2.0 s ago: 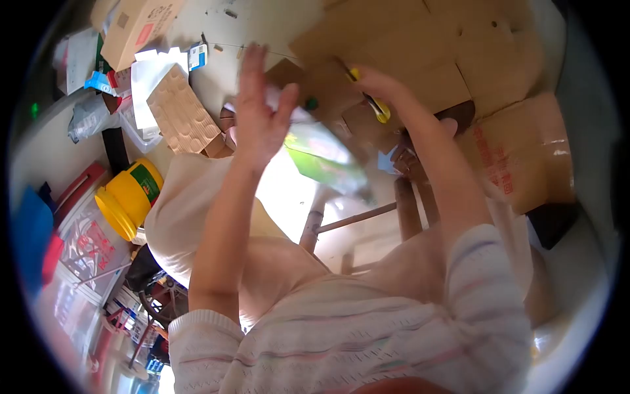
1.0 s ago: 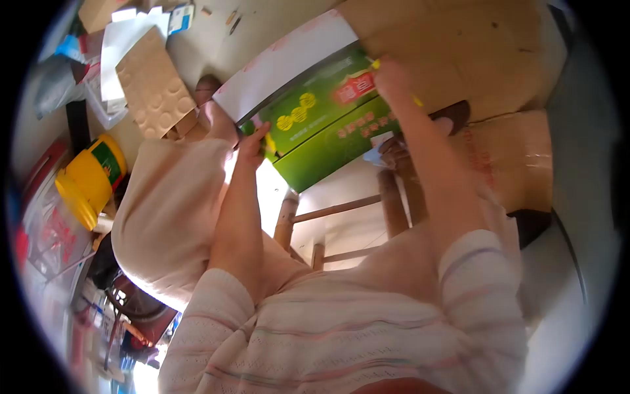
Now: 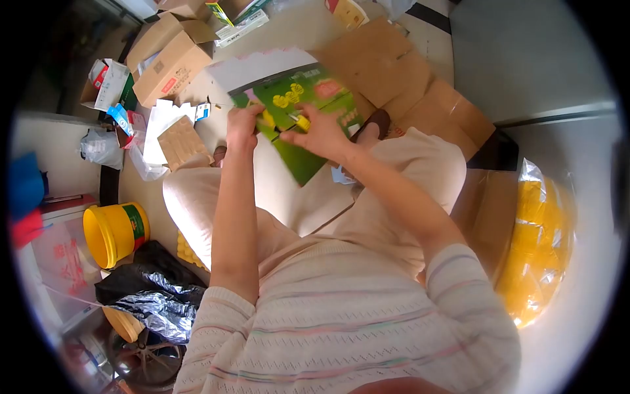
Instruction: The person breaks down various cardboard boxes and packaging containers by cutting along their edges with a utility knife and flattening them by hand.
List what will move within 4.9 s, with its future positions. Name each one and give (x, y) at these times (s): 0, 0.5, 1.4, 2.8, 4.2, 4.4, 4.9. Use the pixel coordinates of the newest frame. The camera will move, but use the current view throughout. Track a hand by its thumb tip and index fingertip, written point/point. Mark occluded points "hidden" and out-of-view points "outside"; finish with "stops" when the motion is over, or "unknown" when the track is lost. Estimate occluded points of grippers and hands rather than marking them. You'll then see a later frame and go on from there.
green printed cardboard box: (293, 103) (347, 52) (389, 117) (285, 65) stops
yellow utility knife: (303, 122) (405, 58) (433, 220) (291, 75) (280, 90) (281, 93) (275, 98)
left hand: (261, 105)/(260, 102) (272, 60)/(284, 56) (237, 141)/(241, 136) (276, 93)/(272, 96) (258, 163)/(264, 155) (253, 110)/(256, 112) (263, 112)/(264, 112)
right hand: (289, 136)/(303, 108) (389, 60)/(390, 49) (434, 197)/(435, 198) (281, 86)/(284, 85) (269, 102)/(276, 101) (273, 105)/(278, 104) (270, 108)/(276, 108)

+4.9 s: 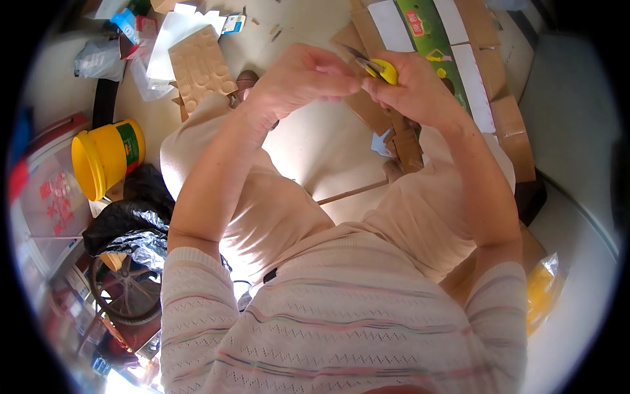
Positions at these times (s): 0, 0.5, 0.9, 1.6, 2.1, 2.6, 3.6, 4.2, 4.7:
yellow utility knife: (380, 70) (397, 67) (393, 61) (390, 66) (381, 69) (389, 60) (369, 73) (381, 70) (380, 77)
left hand: (357, 86)/(353, 83) (359, 82)/(357, 81) (355, 70)/(356, 74) (351, 73)/(354, 60) (348, 73)/(355, 58) (338, 54)/(340, 56) (333, 60)/(347, 63) (344, 68)/(346, 57) (345, 74)/(344, 64)
right hand: (369, 84)/(375, 85) (372, 71)/(370, 71) (362, 69)/(361, 62) (363, 59)/(366, 63) (360, 61)/(361, 65) (360, 49)/(361, 52) (366, 72)/(353, 58) (356, 60)/(356, 62) (358, 59)/(359, 66)

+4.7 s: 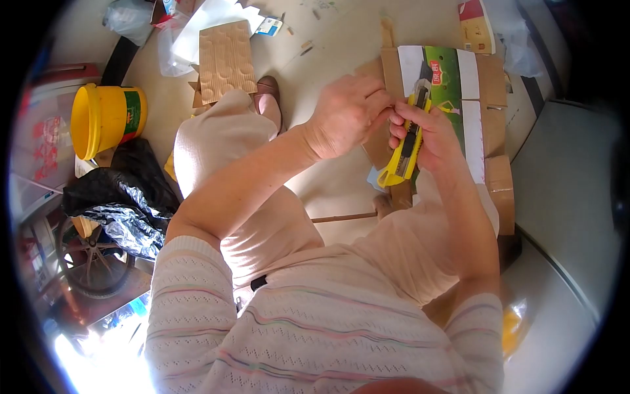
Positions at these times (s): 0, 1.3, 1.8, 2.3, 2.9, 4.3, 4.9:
yellow utility knife: (413, 123) (430, 115) (436, 116) (446, 111) (454, 107) (527, 127) (521, 119)
left hand: (385, 112)/(389, 103) (378, 115)/(374, 111) (381, 107)/(368, 102) (221, 55)/(220, 61) (258, 165)/(256, 169) (226, 307)/(227, 289) (212, 309)/(221, 293)
right hand: (401, 103)/(399, 108) (416, 94)/(411, 95) (421, 92)/(417, 95) (439, 82)/(430, 83) (459, 94)/(450, 94) (544, 100)/(531, 92) (533, 91)/(523, 86)

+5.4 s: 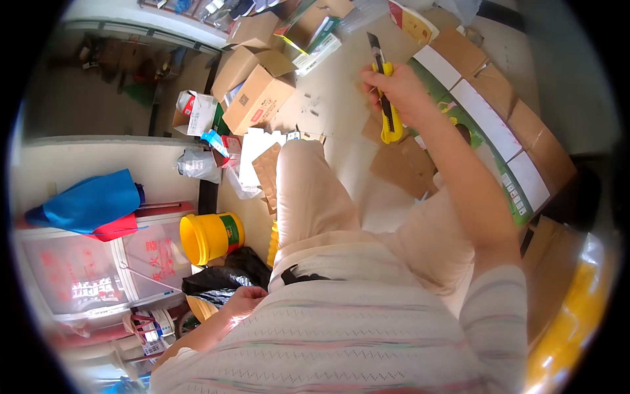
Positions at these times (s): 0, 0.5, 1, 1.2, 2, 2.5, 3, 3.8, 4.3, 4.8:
green printed cardboard box: (472, 128) (472, 128) (472, 128) (472, 128) (472, 128) (453, 125) (460, 133) (458, 132) (451, 123) (442, 126)
yellow utility knife: (385, 97) (415, 116) (390, 78) (434, 68) (382, 69) (443, 33) (437, 52) (446, 59) (444, 55) (375, 20)
red and cream paper container: (413, 23) (413, 23) (413, 23) (413, 23) (372, 56) (369, 67) (375, 68) (366, 72) (363, 73) (338, 66)
small flattened gold box: (474, 36) (474, 36) (474, 36) (474, 36) (474, 36) (474, 36) (464, 45) (465, 48) (464, 41) (371, 28)
stack of flattened brown cardboard: (497, 91) (497, 91) (497, 91) (497, 91) (497, 91) (496, 95) (440, 113) (437, 112) (427, 104) (384, 72)
left hand: (270, 298)/(273, 298) (278, 281)/(278, 283) (348, 157)/(348, 158) (371, 99)/(373, 98) (363, 49)/(365, 57) (354, 62)/(355, 65) (355, 62)/(357, 65) (345, 66)/(348, 70) (342, 65)/(345, 68) (309, 51)/(312, 52)
right hand: (363, 74)/(362, 78) (396, 95)/(394, 99) (374, 84)/(375, 83) (421, 64)/(424, 65) (382, 70)/(377, 67) (430, 47)/(433, 47) (431, 59)/(431, 53) (448, 63)/(450, 59) (446, 58)/(447, 55) (377, 25)/(376, 22)

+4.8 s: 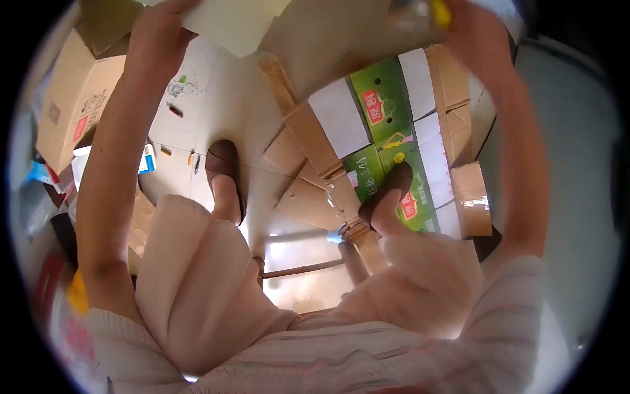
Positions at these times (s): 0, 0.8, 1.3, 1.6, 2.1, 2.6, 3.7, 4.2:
yellow utility knife: (438, 12) (336, 235) (472, 320) (391, 330) (391, 347) (421, 373) (439, 354) (462, 333)
red and cream paper container: (241, 20) (224, 199) (325, 347) (359, 332) (318, 357) (411, 369) (425, 351) (413, 345)
small flattened gold box: (411, 14) (349, 188) (341, 297) stops
left hand: outside (164, 233)/(181, 154) (288, 364)/(283, 319) (295, 322)/(301, 282) outside (382, 379)/(375, 363) (354, 388)/(361, 374) (383, 377)/(398, 373)
right hand: (437, 28)/(433, 12) (316, 238)/(314, 228) (441, 333)/(460, 308) (385, 338)/(388, 322) (365, 353)/(365, 342) (396, 379)/(395, 373) (443, 366)/(444, 357) (465, 351)/(459, 326)

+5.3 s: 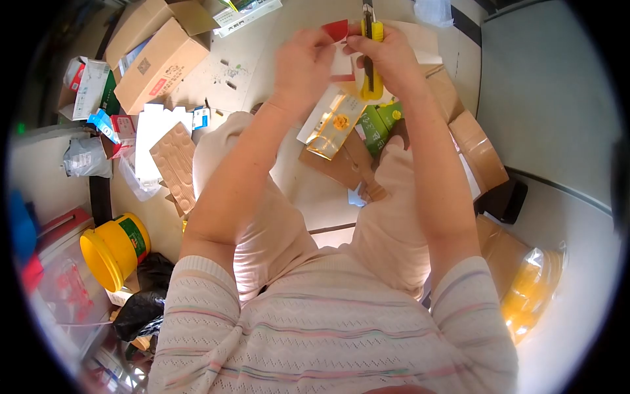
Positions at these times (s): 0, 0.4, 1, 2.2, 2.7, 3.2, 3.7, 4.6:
yellow utility knife: (370, 54) (370, 47) (357, 41) (346, 46) (363, 38) (385, 35) (380, 38) (376, 58)
red and cream paper container: (346, 49) (348, 52) (403, 55) (406, 61) (401, 42) (351, 45) (347, 47) (336, 61)
left hand: (331, 48)/(329, 42) (335, 50)/(335, 44) (335, 48)/(333, 41) (328, 39)/(331, 29) (334, 41)/(332, 39) (329, 30)/(332, 31) (323, 25)/(333, 25) (302, 10)/(323, 5)
right hand: (351, 40)/(348, 34) (352, 42)/(348, 43) (344, 46)/(348, 43) (336, 53)/(342, 44) (343, 33)/(343, 43) (367, 23)/(365, 32) (359, 29)/(360, 32) (359, 26)/(354, 29)

